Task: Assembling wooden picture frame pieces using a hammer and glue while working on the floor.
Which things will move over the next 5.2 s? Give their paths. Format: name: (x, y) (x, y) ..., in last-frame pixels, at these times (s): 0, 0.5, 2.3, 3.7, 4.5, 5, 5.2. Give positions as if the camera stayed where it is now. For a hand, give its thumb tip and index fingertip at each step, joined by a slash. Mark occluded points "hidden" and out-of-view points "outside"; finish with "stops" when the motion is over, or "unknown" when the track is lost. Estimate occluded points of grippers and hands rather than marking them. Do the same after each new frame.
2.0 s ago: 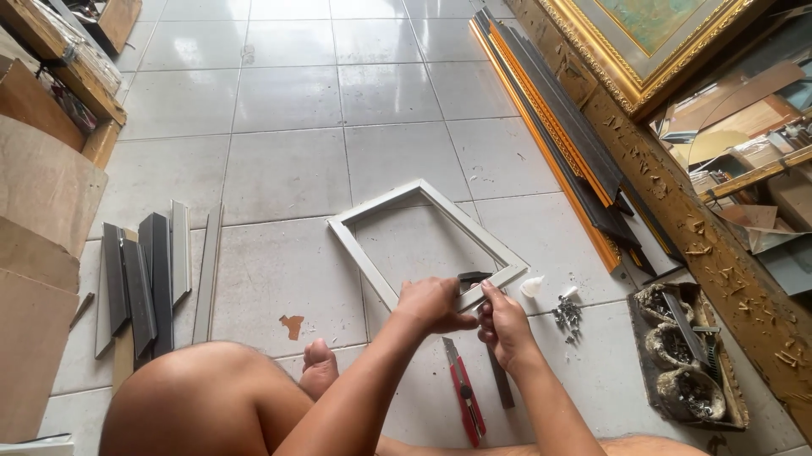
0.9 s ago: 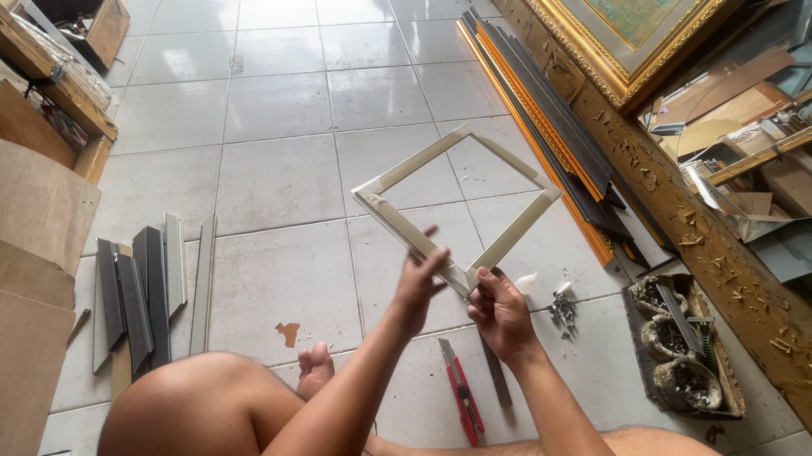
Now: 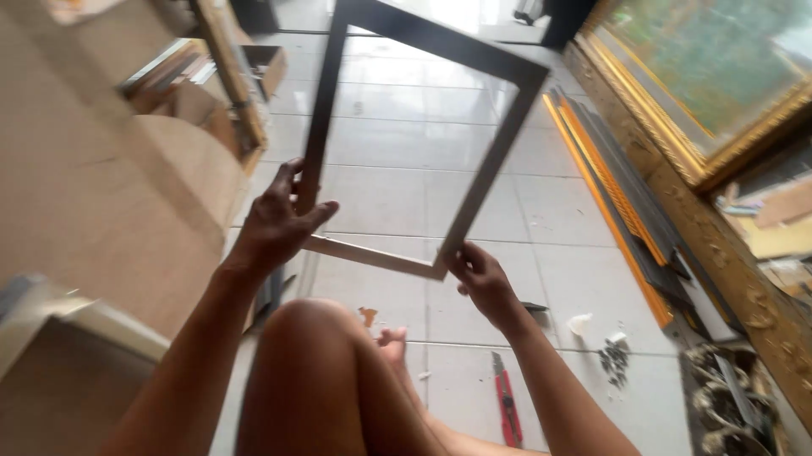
assembled cream picture frame: (419, 137) (115, 295) (82, 414) stops
long cream frame strip: (309, 265) (309, 265) (309, 265) (321, 242) (318, 248) (309, 243) (312, 243)
short cream frame strip: (290, 245) (290, 245) (290, 245) (290, 236) (313, 253) (300, 243) (304, 244)
left hand: (332, 208)/(308, 162) outside (216, 411)/(266, 413) (289, 273)/(288, 263) (263, 277)/(263, 274) (259, 323)/(224, 306) (266, 322)/(230, 307)
right hand: (447, 253)/(449, 260) (135, 275)/(152, 272) (131, 389)/(126, 391) (306, 258)/(319, 257) (301, 261)/(317, 253) (289, 271)/(307, 256) (291, 271)/(308, 257)

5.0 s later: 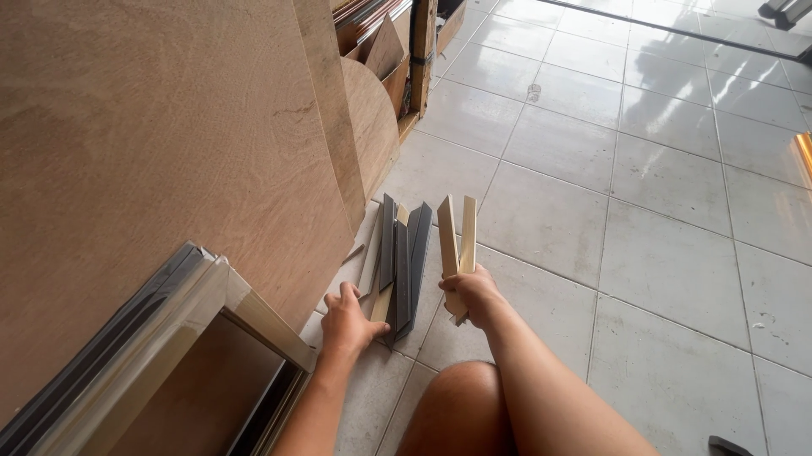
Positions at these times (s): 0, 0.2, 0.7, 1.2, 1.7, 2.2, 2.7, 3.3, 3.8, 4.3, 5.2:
hammer with wooden handle: (728, 448) (728, 448) (728, 448) (728, 448) (728, 448) (728, 448) (728, 448) (728, 448) outside outside outside
long cream frame strip: (467, 257) (468, 258) (457, 259) (446, 252) (453, 260) (473, 251) (469, 257) (682, 434) (624, 373) (621, 412) (622, 428)
long cream frame strip: (384, 291) (388, 294) (391, 292) (431, 245) (445, 260) (468, 258) (466, 261) (703, 454) (649, 387) (660, 427) outside
short cream frame strip: (448, 247) (451, 249) (444, 264) (447, 257) (456, 262) (482, 255) (491, 267) outside (761, 420) outside outside
short cream frame strip: (370, 253) (370, 253) (370, 253) (370, 253) (374, 246) (452, 248) (467, 255) outside (685, 392) (701, 435) outside
left hand: (387, 330)/(357, 298) (393, 331)/(362, 300) (391, 328)/(369, 302) (445, 305)/(430, 278) (368, 286)/(354, 274) (443, 299)/(437, 288) (455, 289)/(455, 280) (677, 441)/(748, 425) (616, 385)/(628, 372) (611, 420)/(625, 413) (650, 441)/(646, 422)
right hand: (440, 288)/(458, 270) (440, 287)/(458, 272) (426, 281)/(445, 275) (413, 272)/(430, 272) (432, 283)/(444, 275) (446, 278)/(459, 268) (446, 279)/(448, 281) outside/(693, 455) outside outside outside

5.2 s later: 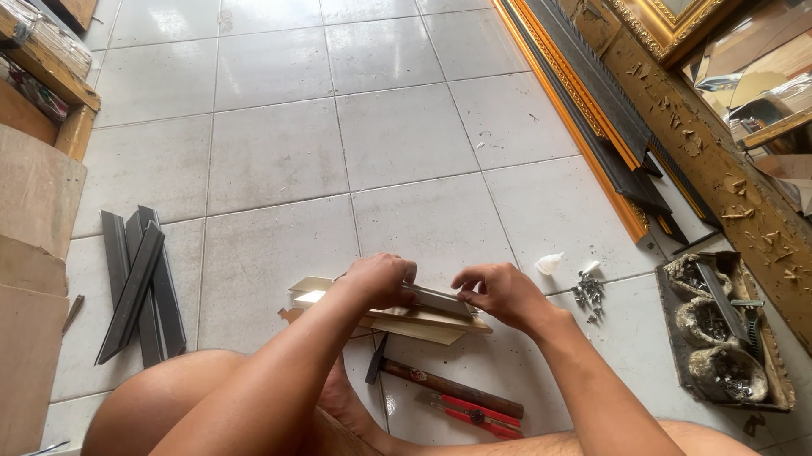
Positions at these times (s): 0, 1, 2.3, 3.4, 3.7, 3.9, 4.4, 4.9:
long cream frame strip: (391, 304) (409, 267) (382, 229) (379, 244) (377, 244) (376, 244) stops
short cream frame strip: (419, 298) (394, 318) stops
left hand: (412, 300)/(408, 285) (443, 274)/(439, 272) (386, 240)/(411, 229) (450, 260)/(445, 261) (433, 239)/(429, 246) (425, 236)/(423, 242) (419, 235)/(416, 241) (416, 241)/(412, 230)
right hand: (460, 294)/(455, 290) (478, 284)/(473, 277) (486, 245)/(462, 243) (478, 237)/(447, 243) (469, 240)/(446, 244) (454, 248)/(443, 244) (445, 258)/(451, 241) (446, 260)/(455, 243)

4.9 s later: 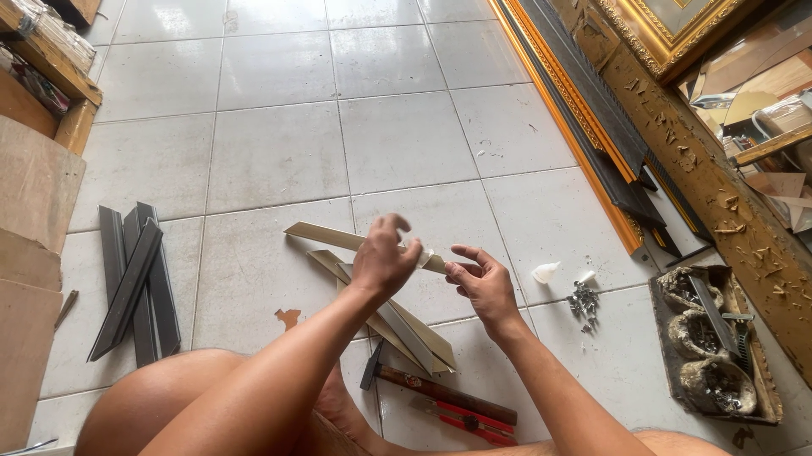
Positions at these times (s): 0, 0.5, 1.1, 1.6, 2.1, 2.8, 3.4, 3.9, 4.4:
long cream frame strip: (368, 247) (373, 238) (368, 224) (381, 234) stops
short cream frame strip: (393, 320) (393, 320) (393, 320) (393, 320) (384, 323) (438, 234) (425, 220) (429, 233) (413, 220)
left hand: (415, 245)/(411, 234) (419, 262)/(434, 255) (404, 253)/(425, 248) (409, 262)/(421, 223) (404, 251)/(409, 219) (444, 243)/(432, 234) (435, 247)/(428, 228) (439, 255)/(428, 239) (433, 247)/(418, 232)
right hand: (444, 265)/(452, 248) (445, 265)/(450, 262) (452, 267)/(471, 304) (457, 276)/(462, 287) (399, 347)/(413, 322) (442, 261)/(430, 254) (433, 273)/(444, 256) (438, 266)/(450, 256) (422, 271)/(435, 274)

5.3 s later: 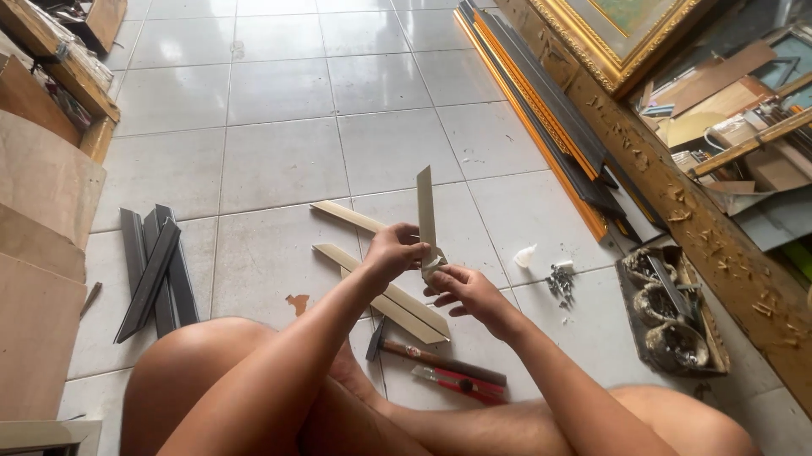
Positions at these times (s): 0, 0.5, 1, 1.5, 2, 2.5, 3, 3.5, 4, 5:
long cream frame strip: (374, 228) (374, 228) (377, 229) (369, 250) stops
short cream frame strip: (426, 225) (496, 234) (468, 209) (438, 206) (455, 209) stops
left hand: (434, 244)/(424, 231) (436, 252)/(424, 275) (439, 268)/(446, 246) (446, 261)/(437, 245) (441, 263)/(441, 248) (443, 262)/(439, 246) (445, 261)/(443, 247) (441, 263)/(440, 248) (442, 265)/(443, 249) (443, 263)/(459, 251)
right hand: (434, 267)/(430, 273) (483, 252)/(477, 258) (462, 236)/(462, 240) (455, 237)/(457, 245) (454, 241)/(460, 261) (454, 240)/(460, 261) (453, 240)/(459, 261) (452, 239)/(458, 262) (453, 242)/(459, 262) (459, 255)/(459, 262)

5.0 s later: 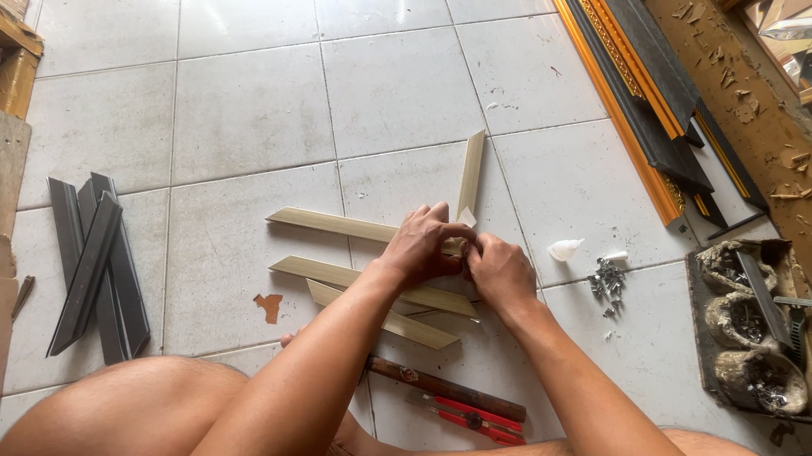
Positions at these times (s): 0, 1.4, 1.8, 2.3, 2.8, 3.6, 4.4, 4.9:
small white glue bottle: (565, 250) (565, 250) (569, 253) (523, 265) (497, 275) stops
right hand: (473, 250)/(474, 256) (509, 261)/(503, 280) (559, 268)/(592, 242) (512, 281)/(522, 270) (494, 286)/(501, 279) (488, 288)/(496, 285) stops

